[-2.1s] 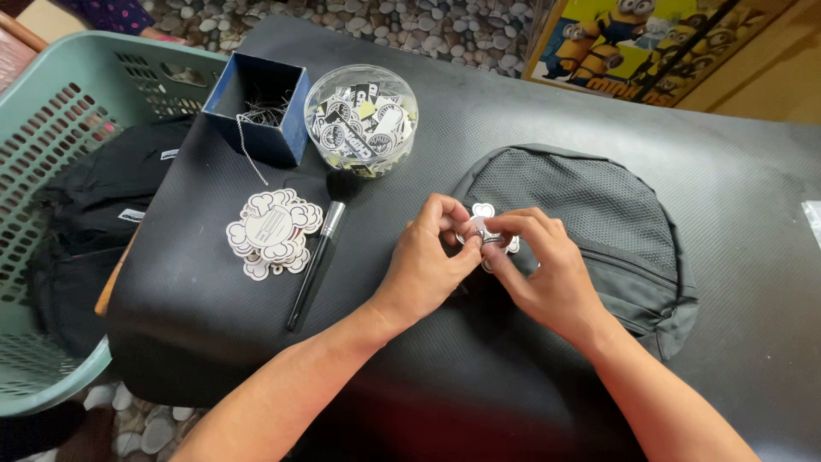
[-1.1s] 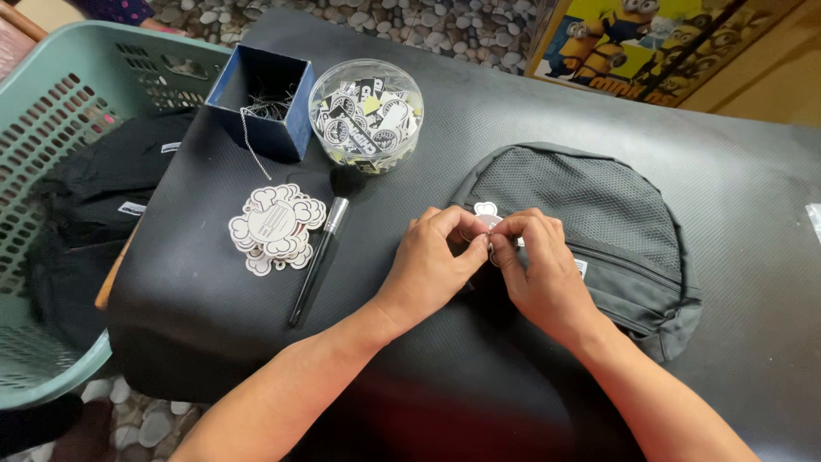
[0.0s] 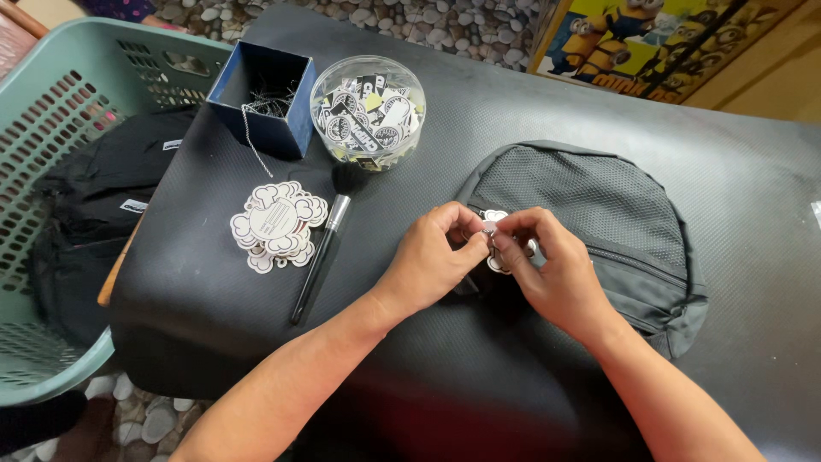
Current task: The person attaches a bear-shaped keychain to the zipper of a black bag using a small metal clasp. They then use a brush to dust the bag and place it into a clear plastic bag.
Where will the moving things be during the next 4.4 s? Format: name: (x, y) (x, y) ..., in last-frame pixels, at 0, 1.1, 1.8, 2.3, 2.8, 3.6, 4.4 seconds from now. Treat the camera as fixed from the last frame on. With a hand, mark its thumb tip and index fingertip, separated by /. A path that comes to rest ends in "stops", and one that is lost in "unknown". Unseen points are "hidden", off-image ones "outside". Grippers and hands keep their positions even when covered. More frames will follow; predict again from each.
skull-and-crossbones keychain tag: (502, 239) (501, 242) (499, 239) (497, 234) (496, 232) (499, 238) (487, 224)
right hand: (499, 238)/(501, 227) (496, 236)/(505, 229) (495, 235)/(490, 230) (491, 239)/(492, 228) (500, 233)/(500, 225) (498, 234)/(494, 227) (527, 235)/(523, 229)

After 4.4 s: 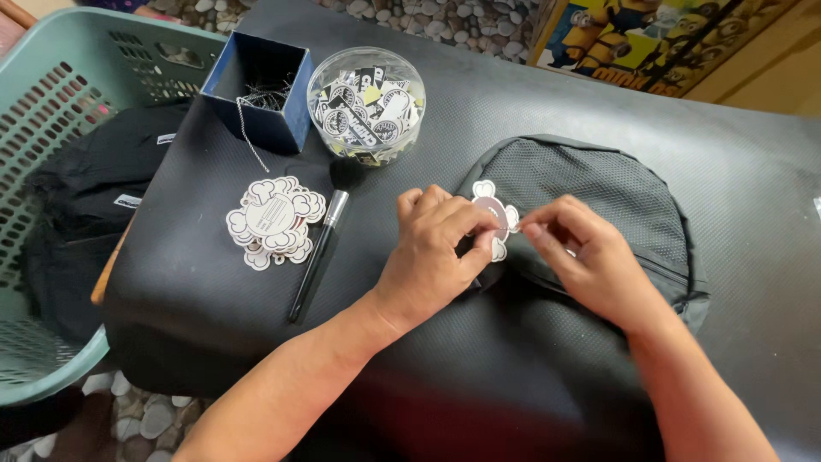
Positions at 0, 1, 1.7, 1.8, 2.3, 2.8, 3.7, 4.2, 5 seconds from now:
right hand: (528, 231)/(524, 225) (510, 231)/(501, 216) (509, 235)/(498, 224) (507, 235)/(497, 223) (507, 235)/(499, 222) (509, 236)/(499, 226) (506, 237)/(513, 225) (505, 231)/(502, 220) (515, 223)/(520, 214)

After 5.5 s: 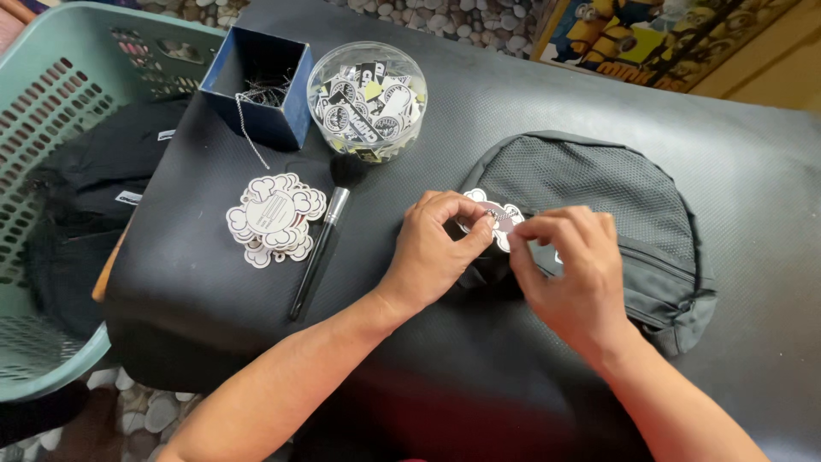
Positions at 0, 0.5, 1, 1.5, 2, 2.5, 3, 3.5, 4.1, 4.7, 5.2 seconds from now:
right hand: (514, 230)/(520, 232) (507, 224)/(505, 223) (502, 220)/(503, 219) (511, 221)/(507, 221) (507, 222)/(502, 218) (512, 223)/(512, 222) (515, 216)/(514, 218) (513, 218)/(514, 217) (511, 216)/(515, 218) (513, 215)/(521, 216) (508, 217)/(511, 213)

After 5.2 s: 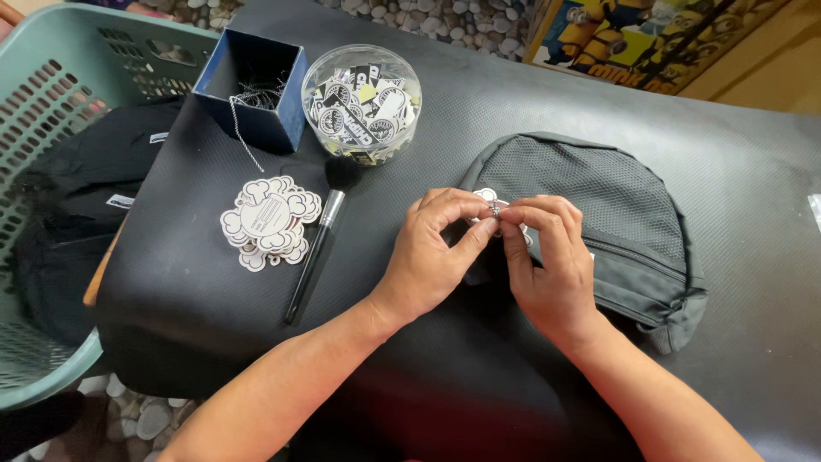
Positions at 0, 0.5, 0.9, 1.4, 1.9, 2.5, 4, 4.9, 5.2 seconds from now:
left hand: (497, 222)/(496, 221) (503, 232)/(500, 221) (500, 233)/(496, 221) (500, 234)/(497, 228) (503, 234)/(499, 227) (511, 233)/(504, 226) (518, 233)/(509, 230) (516, 230)/(510, 220) (515, 231)/(518, 223)
right hand: (504, 219)/(507, 214) (509, 222)/(517, 216) (508, 222)/(514, 219) (512, 223)/(514, 221) (514, 223)/(517, 223) (519, 224)/(521, 225) (523, 228)/(523, 231) (526, 224)/(523, 231) (526, 221)/(523, 231)

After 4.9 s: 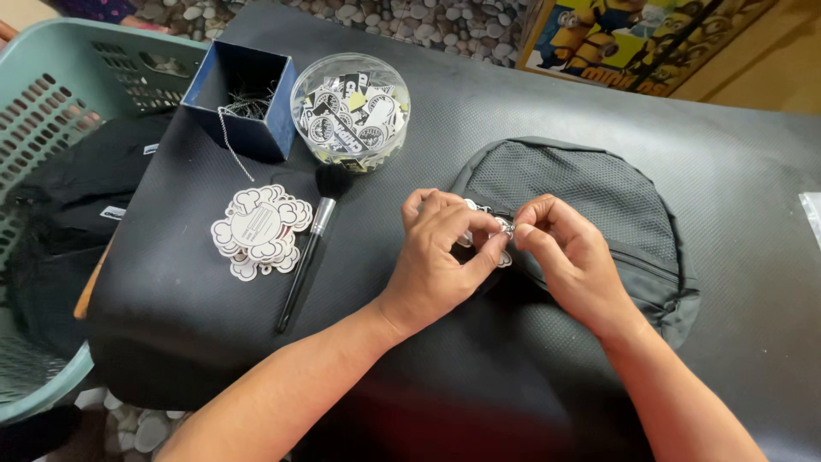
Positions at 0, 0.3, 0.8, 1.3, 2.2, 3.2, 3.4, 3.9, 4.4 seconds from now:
skull-and-crossbones keychain tag: (484, 230) (482, 231) (482, 229) (478, 230) (478, 226) (484, 230) (474, 235) (496, 214) (504, 202)
left hand: (506, 236)/(500, 226) (505, 237)/(507, 229) (500, 232)/(500, 224) (496, 230)/(482, 217) (495, 228)/(487, 228) (495, 228)/(477, 232) (495, 235)/(477, 236) (476, 221)/(461, 221) (478, 218)/(463, 206)
right hand: (517, 229)/(514, 236) (517, 226)/(514, 236) (517, 229)/(514, 227) (498, 238)/(496, 225) (496, 229)/(496, 228) (531, 204)/(520, 198) (505, 232)/(507, 210) (530, 211)/(529, 193) (537, 196)/(539, 180)

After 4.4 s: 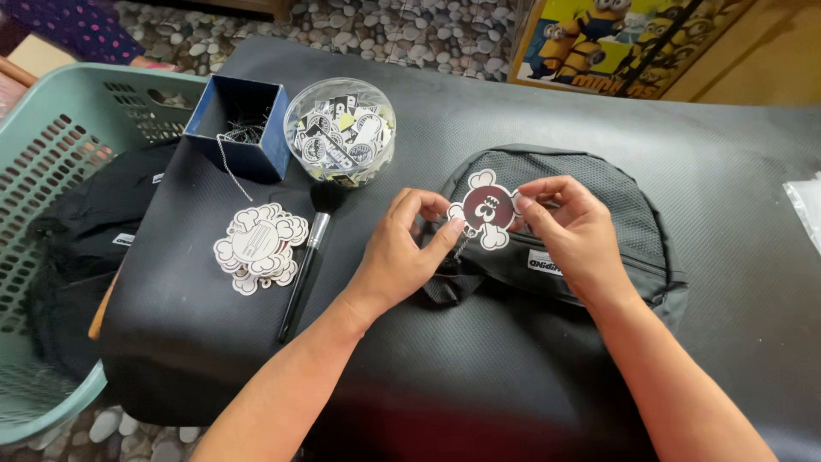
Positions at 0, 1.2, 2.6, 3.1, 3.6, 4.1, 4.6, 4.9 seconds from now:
skull-and-crossbones keychain tag: (488, 208) (462, 217) stops
black zippered bag: (558, 234) (553, 237) (559, 257) (552, 235) (537, 228) (549, 233) (550, 231) (556, 232)
black makeup brush: (308, 257) (308, 257) (500, 230) (576, 179) (573, 181) (689, 191) (659, 269) (610, 280)
left hand: (460, 224)/(447, 213) (452, 230)/(437, 206) (484, 299)/(461, 297) (468, 177)/(449, 179) (459, 176)/(447, 182) (457, 179)/(448, 182) (458, 177)/(449, 182) (467, 191)/(440, 180)
right hand: (518, 200)/(519, 185) (489, 233)/(499, 207) (487, 252)/(474, 233) (569, 175)/(561, 168) (571, 181)/(563, 175) (684, 177)/(689, 186) (642, 252)/(623, 256) (602, 275)/(596, 270)

